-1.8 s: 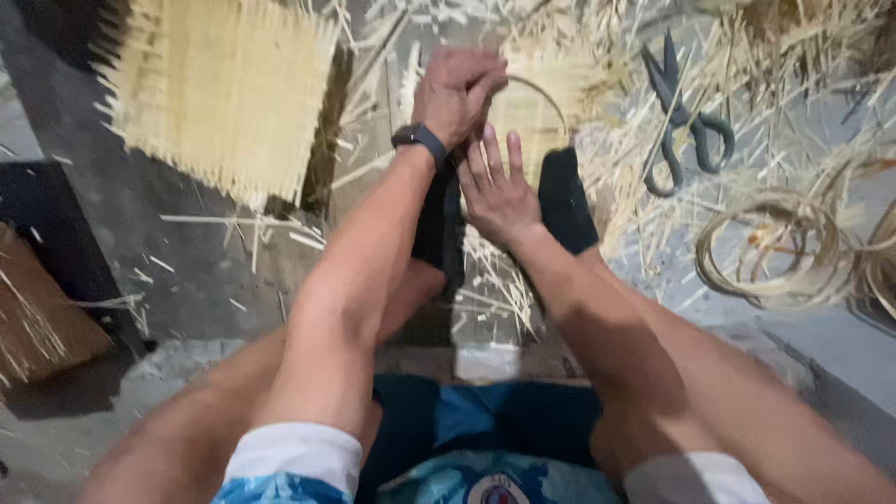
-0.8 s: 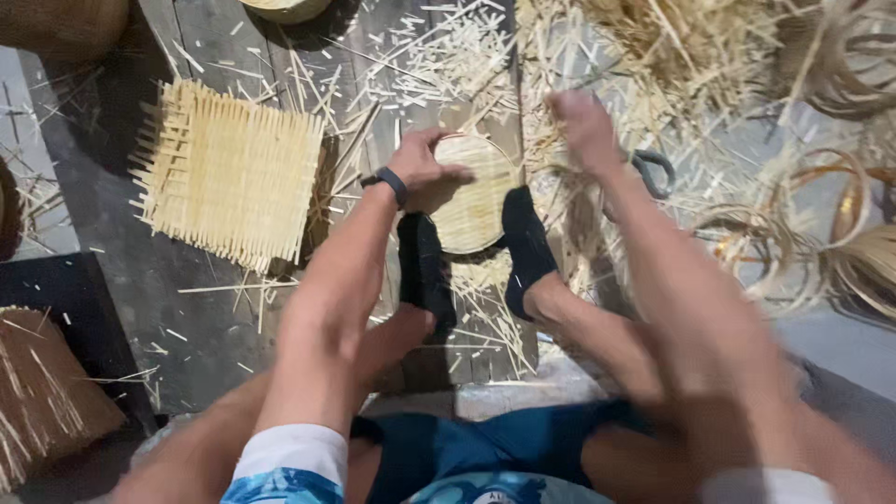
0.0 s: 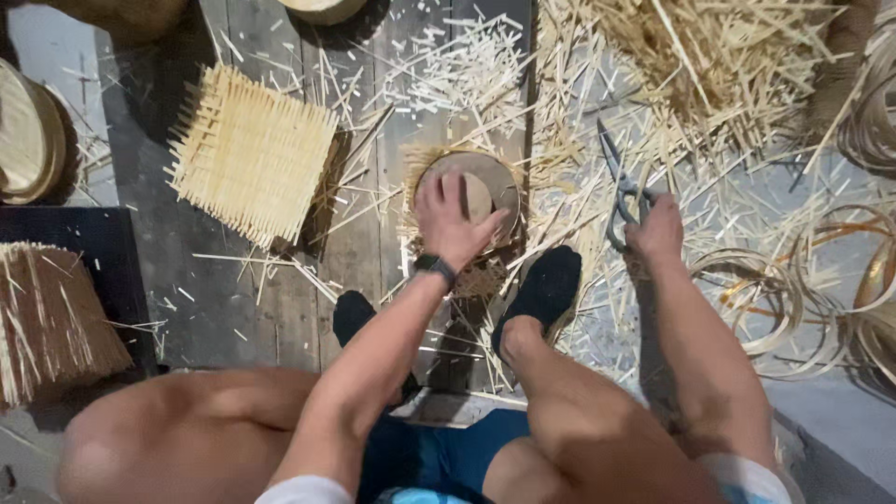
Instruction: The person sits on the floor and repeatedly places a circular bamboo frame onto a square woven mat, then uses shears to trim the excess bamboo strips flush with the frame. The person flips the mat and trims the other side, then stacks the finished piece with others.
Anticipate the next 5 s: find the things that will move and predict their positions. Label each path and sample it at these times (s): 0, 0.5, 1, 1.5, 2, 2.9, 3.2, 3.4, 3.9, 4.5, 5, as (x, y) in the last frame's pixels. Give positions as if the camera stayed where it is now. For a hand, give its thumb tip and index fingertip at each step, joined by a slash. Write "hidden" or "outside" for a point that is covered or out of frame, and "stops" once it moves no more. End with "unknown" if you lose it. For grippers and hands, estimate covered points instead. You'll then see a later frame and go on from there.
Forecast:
round woven bamboo tray: (466, 200) (483, 211) (480, 213) (485, 215) (483, 216) (483, 216) (483, 217) (477, 215) (473, 212) (476, 214) (482, 223)
metal shears: (624, 186) (611, 238) (567, 209) (564, 198) (552, 194) (550, 191) (553, 191) (556, 194) (558, 192) (559, 190) (547, 192)
round wooden mold with knob: (473, 196) (486, 216) (486, 215) (490, 218) (488, 215) (487, 217) (487, 218) (481, 216) (474, 213) (477, 214) (483, 224)
left hand: (498, 216)/(465, 181) (499, 258)/(517, 210) (506, 243)/(469, 181) (486, 257)/(493, 184) (508, 243)/(479, 178) (508, 253)/(492, 185) (491, 263)/(502, 191) (488, 262)/(494, 189) (501, 251)/(480, 180) (496, 251)/(503, 194) (486, 263)/(514, 220)
right hand: (628, 228)/(646, 208) (604, 260)/(626, 248) (580, 225)/(603, 212) (574, 217)/(605, 201) (568, 211)/(596, 197) (566, 216)/(595, 201) (566, 216)/(596, 203) (574, 209)/(590, 203) (579, 208)/(596, 199) (570, 215)/(600, 193) (560, 212)/(587, 192)

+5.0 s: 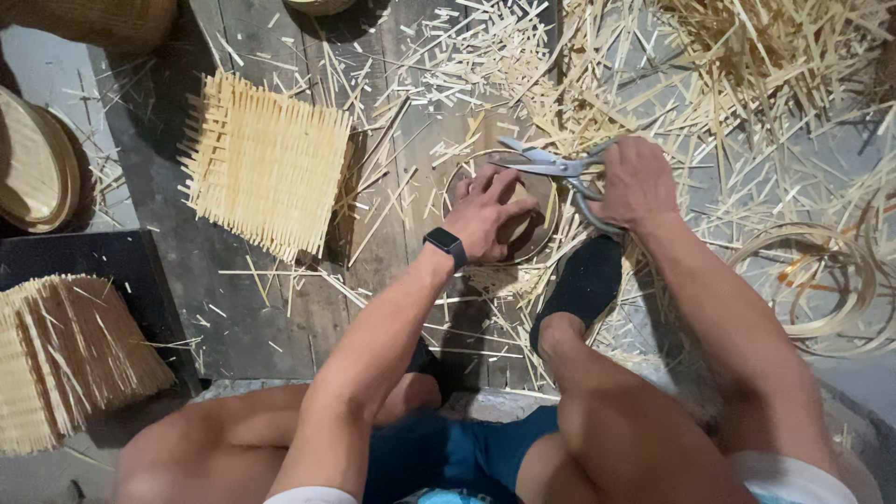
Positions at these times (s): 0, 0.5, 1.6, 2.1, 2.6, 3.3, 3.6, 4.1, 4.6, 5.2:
round woven bamboo tray: (500, 204) (504, 208) (518, 213) (510, 192) (517, 190) (503, 188) (476, 175) (493, 117) outside outside
metal shears: (570, 168) (676, 144) stops
round wooden mold with knob: (501, 206) (505, 209) (516, 212) (509, 189) (517, 187) (583, 208) (694, 191) (682, 209) (681, 221) (665, 200)
left hand: (506, 246)/(535, 200) (496, 173)/(462, 154) (468, 203)/(459, 200) (484, 229)/(488, 224) (486, 220)/(489, 221) (460, 158)/(473, 171) (422, 133)/(422, 137) (469, 191)/(485, 170) (339, 17)/outside (414, 78)/(391, 28)
right hand: (586, 188)/(616, 163) (656, 187)/(704, 164) (568, 218)/(573, 222) (547, 222)/(546, 225) (551, 222)/(549, 228) (617, 227)/(601, 184) (664, 202)/(748, 160) (658, 216)/(735, 180) (657, 232)/(734, 196) (666, 215)/(699, 172)

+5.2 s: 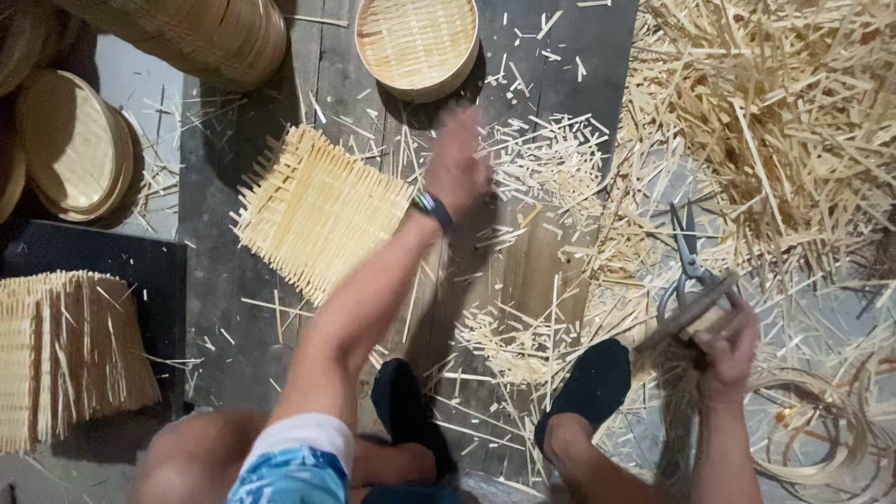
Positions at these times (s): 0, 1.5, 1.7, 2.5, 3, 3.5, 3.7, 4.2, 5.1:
square woven bamboo mat: (325, 213) (534, 252) (537, 252) (574, 256) stops
bunch of bamboo rings: (802, 424) (802, 424) (802, 424) (832, 442) (890, 410) outside outside (848, 427) (868, 461)
left hand: (481, 159)/(474, 115) (478, 247)/(464, 231) (474, 246)/(466, 234) (457, 224)/(429, 197) (457, 225)/(431, 196) (473, 231)/(452, 200) (574, 289)/(572, 255) (778, 456)/(776, 439) (780, 474)/(776, 446)
right hand: (692, 332)/(722, 297) (584, 275)/(591, 268) (582, 274)/(592, 271) (735, 430)/(786, 436) (790, 400)/(829, 394) (812, 390)/(860, 379) (842, 400)/outside (834, 449)/(851, 434) (829, 453)/(827, 433)

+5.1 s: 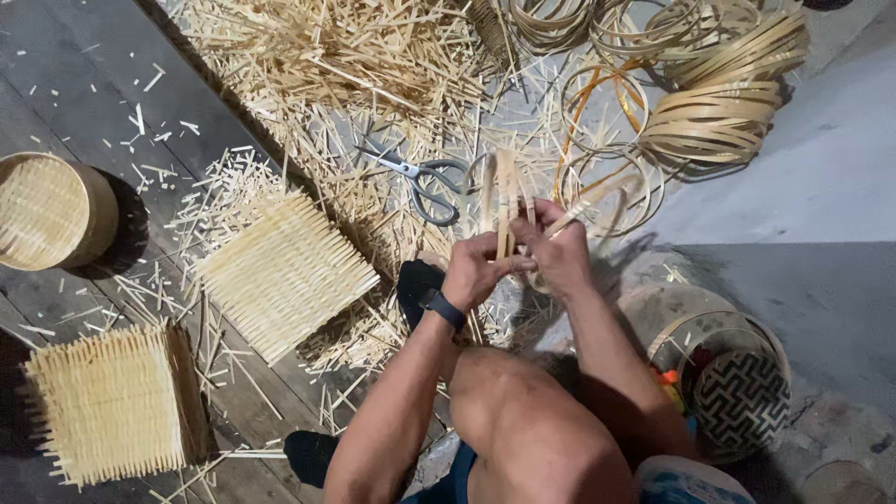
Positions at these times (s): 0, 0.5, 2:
bunch of bamboo rings: (525, 210) (530, 208) (563, 189)
left hand: (526, 262)/(517, 247) (494, 211)/(499, 195) (303, 231)/(336, 235)
right hand: (521, 224)/(523, 211) (507, 254)/(510, 241) (443, 160)/(426, 172)

